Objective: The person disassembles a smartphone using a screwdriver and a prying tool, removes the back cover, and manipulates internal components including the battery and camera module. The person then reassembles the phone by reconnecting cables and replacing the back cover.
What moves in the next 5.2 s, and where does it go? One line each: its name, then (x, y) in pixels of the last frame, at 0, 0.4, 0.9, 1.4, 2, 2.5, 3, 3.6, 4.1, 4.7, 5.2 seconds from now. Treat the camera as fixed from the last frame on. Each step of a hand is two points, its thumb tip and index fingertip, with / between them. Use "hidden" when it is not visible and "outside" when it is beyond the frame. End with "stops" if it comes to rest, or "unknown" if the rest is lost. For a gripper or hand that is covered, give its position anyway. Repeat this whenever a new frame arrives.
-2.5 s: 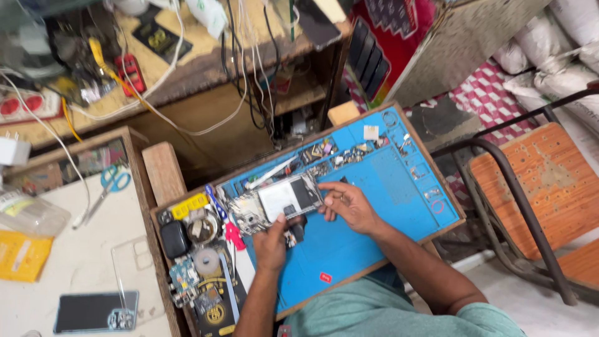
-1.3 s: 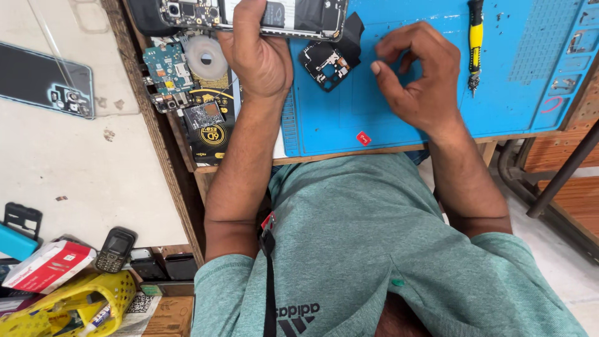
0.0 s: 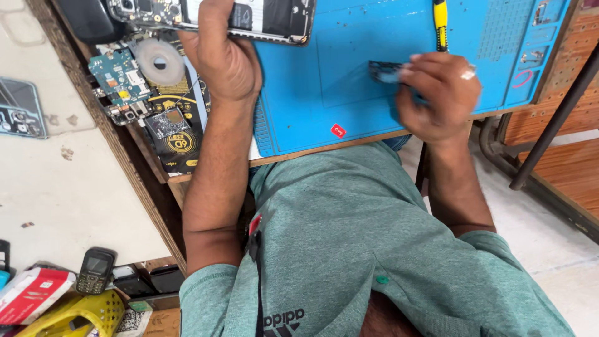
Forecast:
opened smartphone: (213, 17) (211, 5) (319, 35) (350, 51) (337, 49) (352, 85) (349, 96) (350, 94) (351, 89) (353, 90) (332, 53)
black motherboard cover plate: (388, 72) (388, 77) (414, 43) (379, 14) (408, 80) (415, 89) stops
left hand: (220, 0)/outside outside (339, 42)/(346, 14) (354, 76)/outside (330, 46)/(347, 10) (347, 75)/(364, 44) (355, 85)/(367, 47) (351, 77)/(362, 41) (356, 81)/(366, 29) (353, 81)/(363, 38) (337, 54)/(336, 8)
right hand: (407, 77)/(410, 71) (403, 76)/(402, 78) (426, 48)/(438, 48) (398, 25)/outside (417, 72)/(430, 32) (411, 33)/(417, 16) (382, 28)/(364, 34) (384, 24)/(363, 21) (369, 38)/(358, 19) (368, 36)/(361, 19) (383, 89)/(405, 42)

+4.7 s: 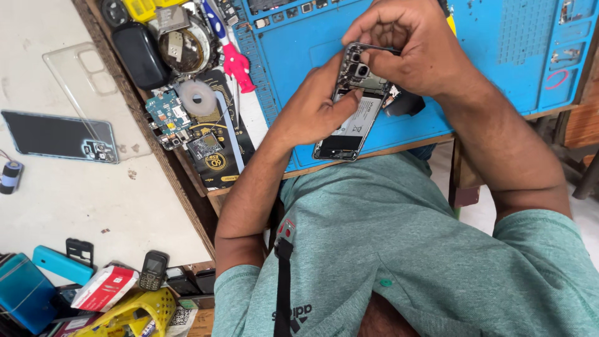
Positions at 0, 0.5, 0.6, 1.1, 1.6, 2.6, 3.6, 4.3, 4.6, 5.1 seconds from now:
opened smartphone: (357, 103) (334, 72) (333, 72) (328, 68) (341, 66) (354, 85) (356, 83) (353, 89) (350, 89) (341, 89)
black motherboard cover plate: (404, 101) (404, 101) (392, 89) (398, 94) (423, 89) (352, 58) stops
left hand: (356, 94)/(364, 55) (338, 73)/(333, 34) (338, 70)/(331, 34) (335, 64)/(325, 30) (341, 83)/(330, 24) (339, 59)/(351, 27) (342, 66)/(358, 35) (334, 70)/(351, 37) (333, 70)/(348, 34) (352, 71)/(350, 52)
right hand: (366, 53)/(357, 40) (391, 99)/(405, 54) (386, 106)/(400, 58) (397, 109)/(406, 62) (443, 68)/(449, 47) (375, 32)/(380, 11) (380, 30)/(385, 13) (394, 28)/(383, 22) (384, 39)/(380, 19) (372, 45)/(374, 27)

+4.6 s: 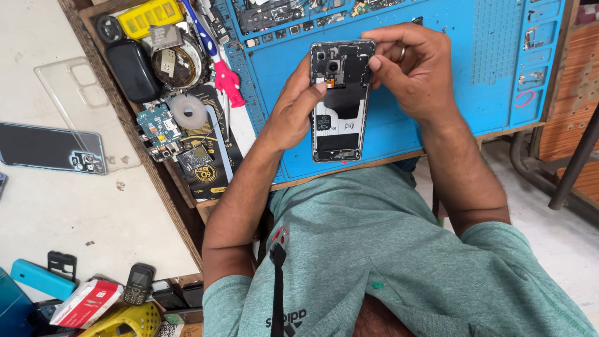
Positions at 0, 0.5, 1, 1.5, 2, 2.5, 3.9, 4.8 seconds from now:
opened smartphone: (340, 101) (332, 101) (333, 105) (338, 107) (339, 111) (336, 112) (332, 119) (336, 123)
black motherboard cover plate: (343, 71) (337, 72) (337, 76) (343, 77) (347, 81) (347, 77) (345, 90) (354, 97)
left hand: (324, 83)/(337, 50) (342, 84)/(340, 67) (341, 86)/(340, 74) (342, 88)/(346, 38) (348, 90)/(339, 38) (348, 95)/(329, 36) (351, 100)/(338, 44) (349, 107)/(346, 52)
right hand: (371, 55)/(367, 37) (360, 61)/(362, 44) (368, 60)/(363, 50) (372, 51)/(371, 52) (350, 78)/(343, 52) (342, 80)/(339, 70) (341, 87)/(334, 72) (354, 75)/(348, 68)

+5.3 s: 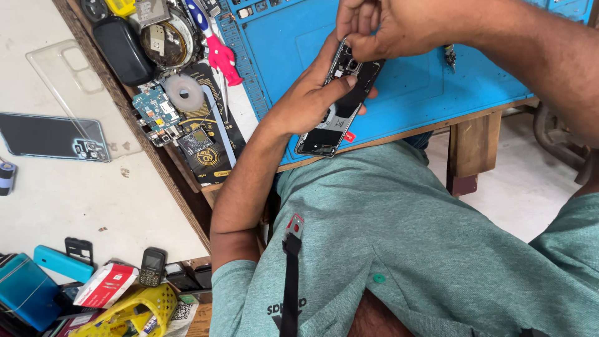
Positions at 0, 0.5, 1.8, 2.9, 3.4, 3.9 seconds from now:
opened smartphone: (340, 97) (343, 95) (346, 72) stops
black motherboard cover plate: (357, 69) (356, 65) (344, 36) (341, 37) (355, 38) (353, 38)
left hand: (352, 80)/(350, 23) (350, 71)/(356, 21) (318, 49)/outside (321, 55)/(327, 0) (338, 59)/(336, 3) (320, 49)/(333, 50)
right hand: (348, 45)/(345, 32) (352, 23)/(353, 11) (368, 16)/outside (367, 27)/outside (374, 16)/outside (377, 15)/outside

